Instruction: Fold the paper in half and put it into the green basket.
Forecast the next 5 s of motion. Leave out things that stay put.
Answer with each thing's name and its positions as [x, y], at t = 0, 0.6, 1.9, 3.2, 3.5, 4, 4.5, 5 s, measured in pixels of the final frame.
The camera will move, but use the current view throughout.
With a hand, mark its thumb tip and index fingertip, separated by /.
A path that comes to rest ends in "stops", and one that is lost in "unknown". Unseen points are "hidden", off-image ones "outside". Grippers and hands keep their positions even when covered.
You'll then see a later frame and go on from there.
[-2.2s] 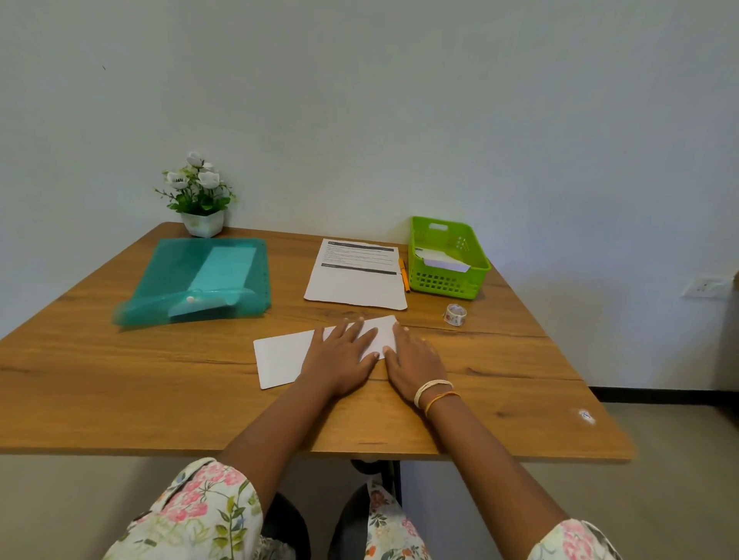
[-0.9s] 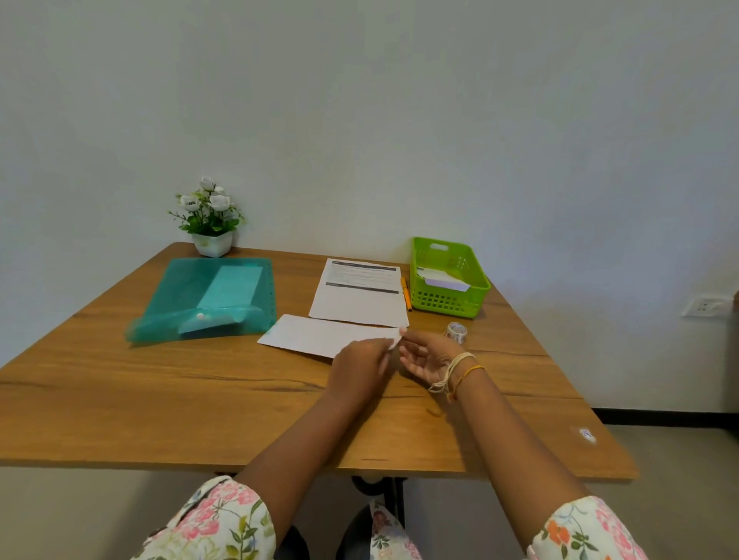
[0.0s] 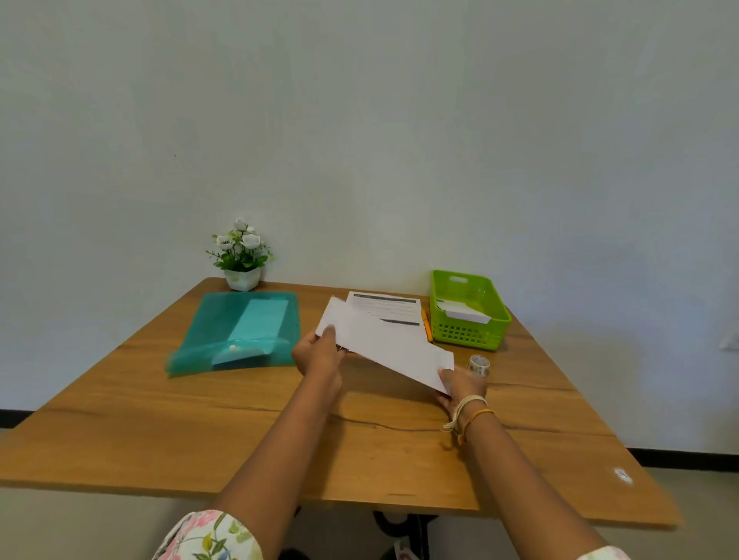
white envelope: [387, 344] [395, 382] stops
roll of stamp stickers: [479, 366] [479, 366] [383, 390] [377, 386] [326, 372] [319, 374] [312, 377] [312, 377]
small stamp sticker: hidden hidden hidden [397, 369] [391, 380] stops
left hand: [334, 329]/[330, 327] [342, 381]/[322, 370] [375, 379]/[379, 369] [367, 377]/[373, 365] [319, 365]/[320, 355] [342, 367]/[343, 360] [375, 368]/[378, 375] [382, 372]/[386, 373]
right hand: [435, 372]/[437, 364] [467, 373]/[476, 365] [392, 383]/[393, 377] [406, 367]/[405, 365] [395, 378]/[391, 377] [391, 384]/[385, 379] [395, 385]/[392, 375] [391, 381]/[396, 382]

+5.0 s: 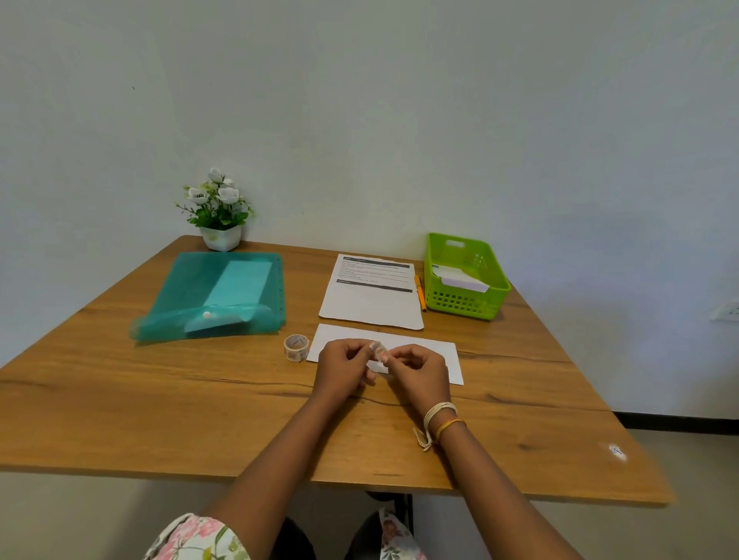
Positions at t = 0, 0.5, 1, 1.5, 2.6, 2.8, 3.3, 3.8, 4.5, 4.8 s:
white envelope: [388, 344] [407, 354] [380, 346] stops
small stamp sticker: [379, 350] [430, 348] [452, 351] [449, 350] [448, 349] [447, 349] hidden hidden hidden [447, 347]
left hand: [372, 343]/[376, 343] [403, 345]/[406, 334] [404, 357]/[415, 345] stops
right hand: [382, 352]/[387, 354] [437, 352]/[435, 350] [452, 347]/[450, 345] [447, 345]/[447, 344] [447, 344]/[448, 343] [451, 346]/[447, 349] [442, 359]/[442, 344] [443, 350]/[443, 337] [436, 366]/[444, 342] [448, 369]/[455, 357]

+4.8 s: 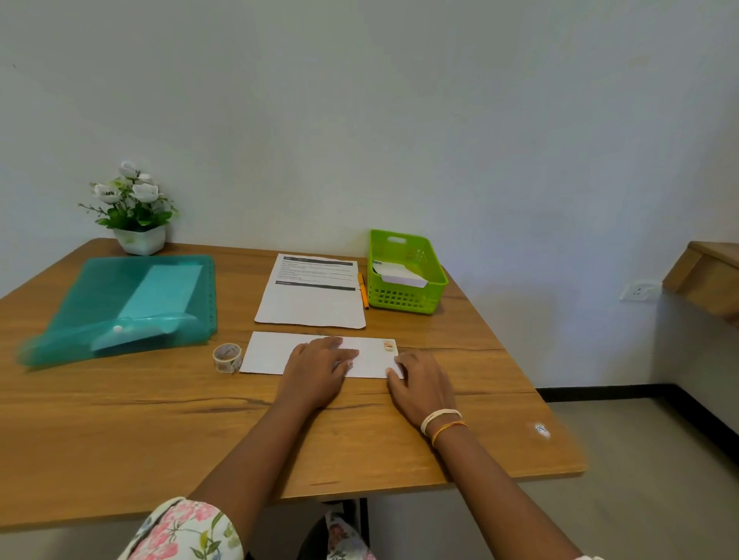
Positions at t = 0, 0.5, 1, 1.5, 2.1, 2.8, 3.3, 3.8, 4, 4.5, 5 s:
white envelope: [321, 352] [343, 359] [360, 377] [379, 349] [377, 314] [409, 253] [399, 266] [399, 272] stops
small stamp sticker: [389, 345] [393, 335] [383, 330] [390, 285] [357, 254] [397, 227] hidden hidden hidden hidden hidden
printed paper sheet: [313, 290] [313, 290] [313, 290] [313, 290] [313, 290] [313, 290] [313, 290] [313, 290] [313, 290] [312, 289] [324, 319]
left hand: [349, 356]/[355, 344] [348, 359]/[326, 343] [373, 378]/[331, 359] [373, 333]/[367, 341] [361, 311]/[356, 310] [401, 271]/[393, 273] [393, 271]/[383, 264] [372, 280]/[372, 262] [352, 307]/[354, 288] [288, 346]/[282, 327] [280, 340]/[283, 330]
right hand: [391, 367]/[398, 354] [422, 357]/[408, 339] [428, 361]/[420, 345] [413, 349]/[412, 339] [394, 337]/[391, 327] [423, 276]/[423, 270] [414, 267]/[421, 271] [416, 271]/[418, 263] [384, 300]/[376, 297] [306, 336]/[318, 314] [352, 339]/[367, 343]

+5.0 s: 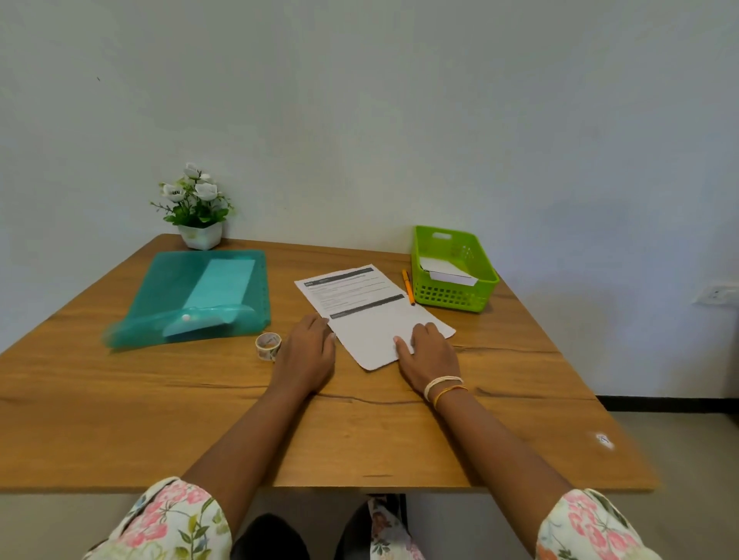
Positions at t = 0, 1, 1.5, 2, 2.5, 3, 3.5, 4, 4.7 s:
printed paper sheet: [372, 314] [401, 350] [418, 351] [414, 352] [416, 355] [418, 357] [424, 360] [421, 357] [416, 354]
left hand: [330, 333]/[332, 323] [341, 348]/[338, 329] [339, 344]/[327, 326] [338, 330]/[345, 326] [326, 331]/[336, 322] [346, 335]/[351, 315] [357, 358]/[355, 340] [363, 356]/[362, 343] [325, 340]/[331, 329]
right hand: [399, 335]/[413, 339] [393, 353]/[402, 335] [423, 356]/[431, 338] [419, 358]/[427, 339] [362, 361]/[363, 349] [387, 327]/[370, 339] [389, 361]/[393, 338] [384, 364]/[391, 346] [376, 364]/[384, 347]

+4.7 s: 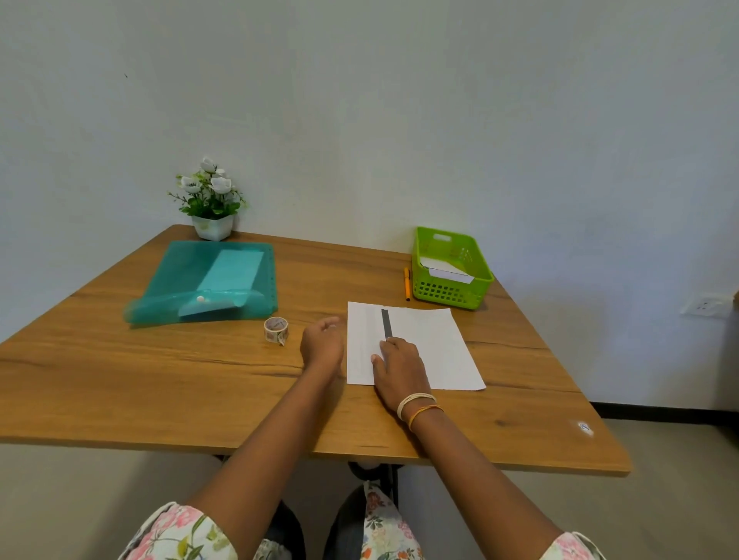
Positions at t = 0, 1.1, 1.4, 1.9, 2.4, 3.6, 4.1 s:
printed paper sheet: [413, 344] [399, 342] [398, 340] [388, 340] [380, 327] [375, 354] [379, 358]
left hand: [329, 326]/[335, 317] [382, 355]/[379, 341] [377, 351]/[361, 335] [358, 344]/[362, 338] [347, 332]/[338, 307] [371, 357]/[367, 332] [357, 355]/[343, 327]
right hand: [376, 351]/[383, 336] [398, 349]/[405, 331] [401, 355]/[402, 339] [390, 351]/[398, 346] [364, 359]/[373, 332] [386, 359]/[389, 334] [409, 359]/[422, 337]

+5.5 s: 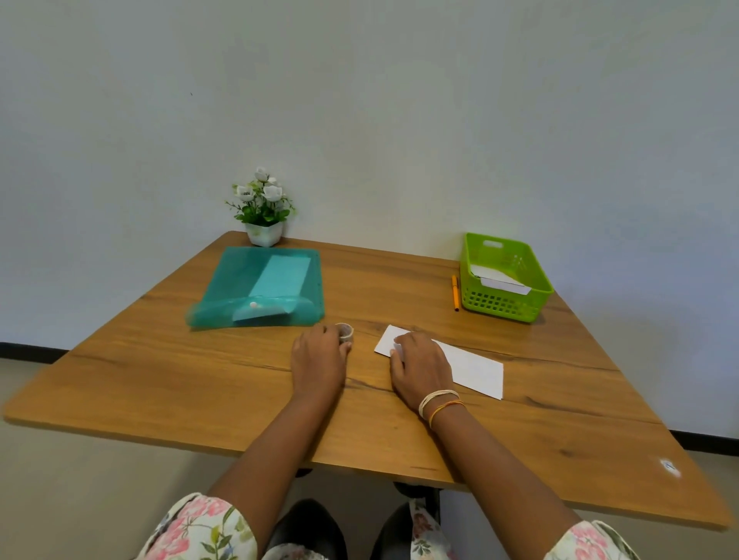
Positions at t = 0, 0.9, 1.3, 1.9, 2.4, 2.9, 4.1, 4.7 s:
roll of stamp stickers: [344, 334] [369, 299] stops
printed paper sheet: [450, 363] [422, 333] [402, 353] [390, 361] [399, 374] stops
teal plastic folder: [263, 288] [263, 288] [263, 288] [263, 297] [275, 305] [293, 303] [270, 295] [259, 296]
white envelope: [277, 285] [277, 285] [277, 285] [278, 292] [287, 294] [306, 294] [357, 296] [352, 285]
left hand: [346, 340]/[340, 331] [373, 308]/[361, 291] [330, 326]/[320, 298] [282, 325]/[267, 300] [304, 353]/[313, 347] [309, 359]/[315, 349] [279, 349]/[274, 341] [281, 345]/[246, 346]
right hand: [394, 348]/[397, 340] [386, 334]/[389, 328] [365, 341]/[367, 335] [367, 343]/[366, 335] [372, 342]/[372, 336] [319, 326]/[320, 326] [406, 278]/[399, 268] [414, 263]/[417, 273]

